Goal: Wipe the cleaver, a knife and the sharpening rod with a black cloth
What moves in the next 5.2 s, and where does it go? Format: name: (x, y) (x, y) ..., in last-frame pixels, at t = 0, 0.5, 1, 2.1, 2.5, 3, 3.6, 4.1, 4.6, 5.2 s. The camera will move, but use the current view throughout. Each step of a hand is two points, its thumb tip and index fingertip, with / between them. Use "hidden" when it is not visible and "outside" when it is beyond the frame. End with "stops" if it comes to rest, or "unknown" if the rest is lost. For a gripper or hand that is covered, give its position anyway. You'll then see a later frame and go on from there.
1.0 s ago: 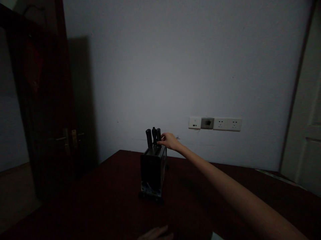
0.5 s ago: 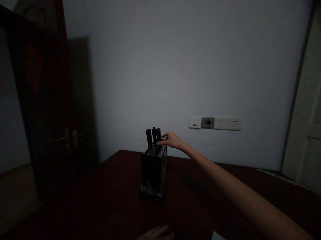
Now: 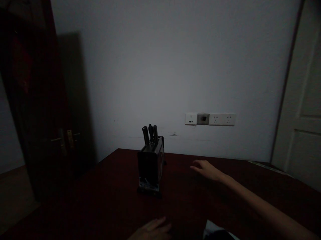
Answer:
steel sharpening rod with black handle: (151, 134) (151, 134) (151, 134) (152, 136) (152, 136) (152, 135) (152, 129) (152, 127) (151, 123) (149, 115)
left hand: outside outside/(173, 237) (149, 119)/(151, 117) (151, 134)/(153, 132) (151, 134)/(152, 133) (152, 132)/(154, 131) (152, 124)/(155, 123) (152, 118)/(154, 118) (150, 109)/(153, 109) (148, 99)/(152, 99)
right hand: (191, 167)/(191, 165) (211, 191)/(210, 183) (212, 191)/(210, 184) stops

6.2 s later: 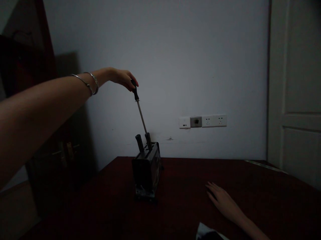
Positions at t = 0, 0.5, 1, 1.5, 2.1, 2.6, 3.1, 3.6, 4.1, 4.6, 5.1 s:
steel sharpening rod with black handle: (139, 108) (150, 95) (168, 107) (185, 133) (208, 172) (203, 178) (203, 177) (204, 172) (205, 175) (203, 177) (196, 183)
left hand: (136, 89)/(138, 87) (144, 74)/(146, 72) (163, 87)/(165, 83) (173, 122)/(173, 116) (189, 189)/(198, 183) (185, 210)/(198, 204) (189, 221)/(203, 215) (185, 201)/(191, 205) (189, 188)/(201, 204) (192, 186)/(213, 208) (193, 187)/(210, 218)
right hand: (208, 194)/(206, 187) (208, 193)/(206, 186) (208, 193)/(206, 186) (201, 184)/(196, 177) (201, 187)/(195, 186) (197, 185)/(192, 184) (194, 185)/(190, 186) (200, 183)/(194, 183) (198, 189)/(193, 189) (198, 191)/(193, 192) (196, 199)/(188, 199)

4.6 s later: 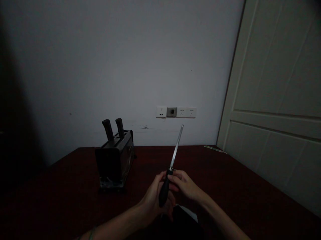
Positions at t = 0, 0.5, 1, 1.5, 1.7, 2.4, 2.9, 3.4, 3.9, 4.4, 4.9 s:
steel sharpening rod with black handle: (173, 162) (166, 168) (163, 168) (155, 169) (154, 170) (152, 169) (155, 176) (158, 180) (157, 182) (160, 188) (162, 195)
black cloth with white backing: (184, 219) (184, 219) (184, 219) (184, 219) (172, 220) (175, 167) (169, 150) (164, 149) (159, 147) (158, 150) (160, 156)
left hand: (162, 171)/(178, 189) (163, 172)/(175, 198) (160, 170)/(167, 198) (152, 171)/(161, 195) (152, 172)/(160, 196) (150, 172)/(157, 196) (154, 177)/(162, 200) (155, 181)/(164, 206) (154, 184)/(164, 210) (159, 190)/(169, 217) (159, 195)/(172, 230)
right hand: (167, 175)/(162, 177) (165, 184)/(157, 184) (167, 186)/(160, 189) (174, 216)/(171, 191) (180, 236)/(171, 202) (174, 164)/(174, 165) (173, 145)/(171, 145) (167, 146)/(166, 144) (166, 141)/(162, 140) (159, 142)/(157, 144) (160, 146)/(157, 146)

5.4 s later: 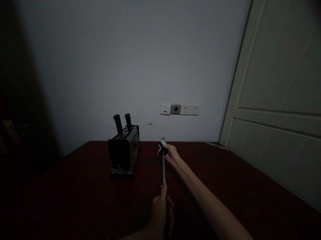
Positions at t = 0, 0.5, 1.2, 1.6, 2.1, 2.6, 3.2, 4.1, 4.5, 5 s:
black cloth with white backing: (162, 147) (159, 152) (158, 172) (159, 185) (162, 185) (161, 178) (162, 162) (170, 148) (173, 144) (169, 174)
left hand: (163, 182)/(173, 205) (159, 180)/(169, 201) (158, 180)/(167, 199) (161, 182)/(167, 199) (162, 183)/(168, 202) (162, 181)/(168, 201) (162, 180)/(168, 201) (163, 180)/(169, 201) stops
right hand: (162, 139)/(160, 140) (159, 143)/(156, 144) (157, 160)/(156, 167) (158, 176)/(157, 182) (160, 178)/(159, 182) (160, 170)/(159, 172) (162, 152)/(160, 155) unknown

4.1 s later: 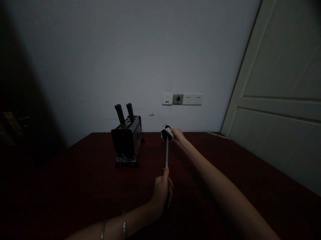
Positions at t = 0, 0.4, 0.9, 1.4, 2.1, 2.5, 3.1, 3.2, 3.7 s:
steel sharpening rod with black handle: (167, 163) (168, 164) (168, 164) (169, 163) (171, 160) (171, 159) (179, 153) (178, 155) (182, 156)
black cloth with white backing: (173, 137) (175, 133) (173, 161) (172, 164) stops
left hand: (167, 166)/(173, 185) (168, 168)/(173, 187) (167, 167)/(174, 187) (168, 167)/(175, 185) (166, 165)/(175, 185) (167, 165)/(176, 186) (164, 176)/(171, 184) (163, 175)/(170, 184) (158, 162)/(163, 167)

